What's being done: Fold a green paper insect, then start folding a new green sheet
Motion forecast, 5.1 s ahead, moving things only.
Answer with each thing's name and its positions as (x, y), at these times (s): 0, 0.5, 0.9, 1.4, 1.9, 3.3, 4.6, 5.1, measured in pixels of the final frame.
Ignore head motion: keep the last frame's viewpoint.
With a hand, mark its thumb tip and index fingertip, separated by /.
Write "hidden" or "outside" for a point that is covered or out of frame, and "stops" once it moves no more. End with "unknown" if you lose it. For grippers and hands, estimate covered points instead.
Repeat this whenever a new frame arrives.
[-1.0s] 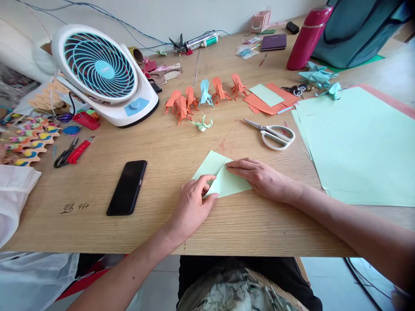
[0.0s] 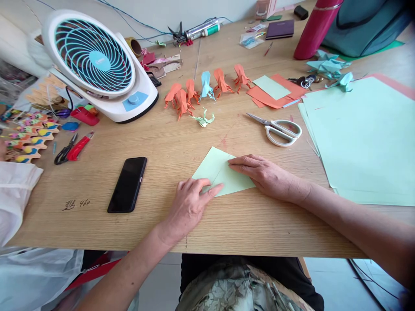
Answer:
left hand: (204, 194)/(221, 188) (215, 198)/(226, 195) (232, 184)/(235, 178) (228, 179)/(242, 174) (230, 181)/(244, 170) (210, 191)/(215, 161) (202, 186)/(202, 163) (212, 185)/(201, 171)
right hand: (252, 171)/(228, 169) (251, 171)/(228, 167) (252, 169)/(231, 163) (243, 194)/(223, 196) (230, 199)/(214, 198) (236, 172)/(222, 170) (253, 155)/(241, 152) (256, 156)/(246, 151)

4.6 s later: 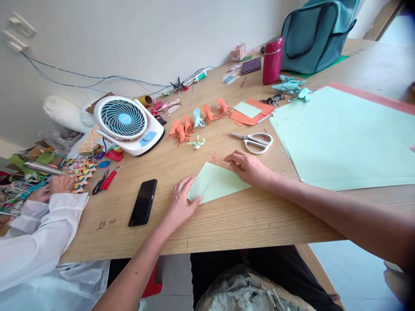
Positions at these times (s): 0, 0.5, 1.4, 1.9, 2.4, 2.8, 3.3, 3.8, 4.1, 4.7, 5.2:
folded light green paper sheet: (217, 183) (219, 180) (217, 185) (215, 171) (228, 171) (228, 183) (227, 183) (224, 188) (223, 183) (226, 178) (225, 176)
left hand: (199, 196)/(198, 178) (208, 195)/(199, 184) (203, 196)/(180, 176) (204, 182)/(199, 179) (208, 177)/(208, 175) (209, 188)/(221, 183) (203, 194)/(220, 184) (214, 207)/(217, 192) (212, 203)/(214, 194) (220, 199)/(219, 201) (218, 186)/(217, 192)
right hand: (235, 165)/(224, 164) (239, 166)/(230, 162) (230, 184)/(228, 180) (231, 171)/(235, 172) (246, 167)/(234, 158) (259, 183)/(236, 178) (254, 188)/(236, 183) (248, 195)/(233, 192) (242, 196)/(233, 193) (242, 192)/(233, 191) (241, 178)/(236, 174)

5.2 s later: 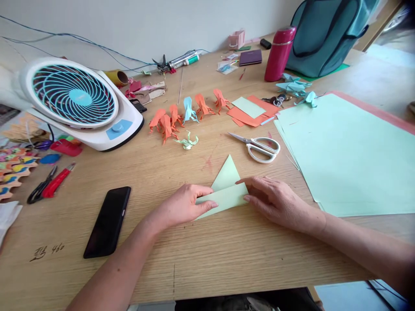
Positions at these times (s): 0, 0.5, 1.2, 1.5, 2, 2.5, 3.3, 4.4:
folded light green paper sheet: (226, 190) (224, 190) (225, 185) (226, 183) (227, 178) stops
left hand: (217, 205)/(215, 210) (220, 200)/(221, 197) (217, 194)/(219, 189) (217, 194)/(221, 184) (224, 206)/(235, 204) (222, 205)/(237, 200) stops
right hand: (247, 196)/(240, 189) (249, 194)/(238, 190) (246, 198)/(234, 190) (248, 196)/(235, 191) (249, 195)/(239, 191) (254, 190)/(251, 197) (265, 195)/(244, 202) (263, 204)/(248, 206)

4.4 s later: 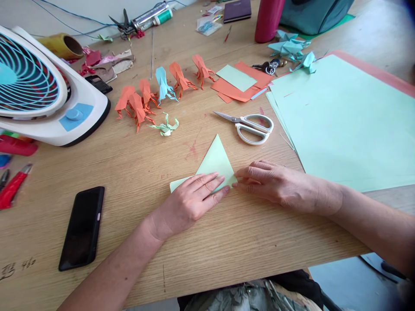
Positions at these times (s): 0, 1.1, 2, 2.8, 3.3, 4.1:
folded light green paper sheet: (214, 166) (211, 166) (206, 165) (224, 197) (205, 216) (214, 208)
left hand: (213, 198)/(228, 191) (214, 194)/(221, 186) (209, 186)/(213, 184) (201, 206)/(217, 193) (174, 180)/(163, 140) (210, 190)/(218, 181)
right hand: (255, 194)/(239, 196) (239, 181)/(241, 187) (232, 179)/(230, 181) (251, 197)/(242, 201) (237, 201)/(236, 200) (246, 208)/(237, 208)

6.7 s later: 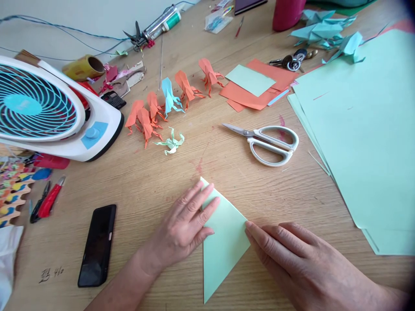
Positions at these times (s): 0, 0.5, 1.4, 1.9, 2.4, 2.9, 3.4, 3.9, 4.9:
left hand: (215, 235)/(221, 203) (211, 225)/(216, 198) (210, 218)/(216, 194) (211, 217)/(216, 192) (208, 217)/(215, 193) (212, 214)/(215, 189) (215, 215)/(210, 184) (204, 208)/(209, 184) (203, 202)/(203, 179)
right hand: (279, 255)/(248, 243) (276, 255)/(249, 244) (243, 226)/(238, 221) (246, 224)/(227, 206) (238, 222)/(225, 200) stops

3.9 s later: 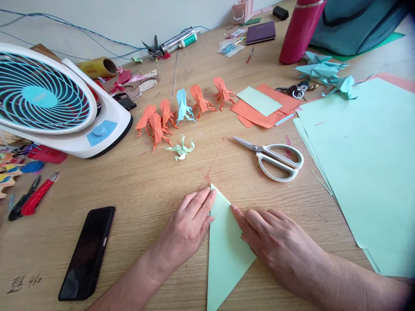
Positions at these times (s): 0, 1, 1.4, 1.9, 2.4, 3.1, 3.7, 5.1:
folded light green paper sheet: (226, 244) (225, 245) (224, 245) (223, 243) (222, 241) (222, 243) (240, 276) (254, 306)
left hand: (212, 217)/(219, 193) (211, 210)/(213, 187) (211, 188)/(211, 192) (212, 185)/(210, 192) (214, 184)/(212, 189) (208, 185)/(212, 185) (218, 204)/(228, 204) (237, 228)/(239, 235)
right hand: (245, 234)/(232, 210) (244, 235)/(232, 210) (244, 235)/(232, 211) (244, 235)/(231, 210) (243, 235)/(231, 210) (245, 233)/(234, 212) (241, 228)/(242, 228) (246, 238)/(245, 240)

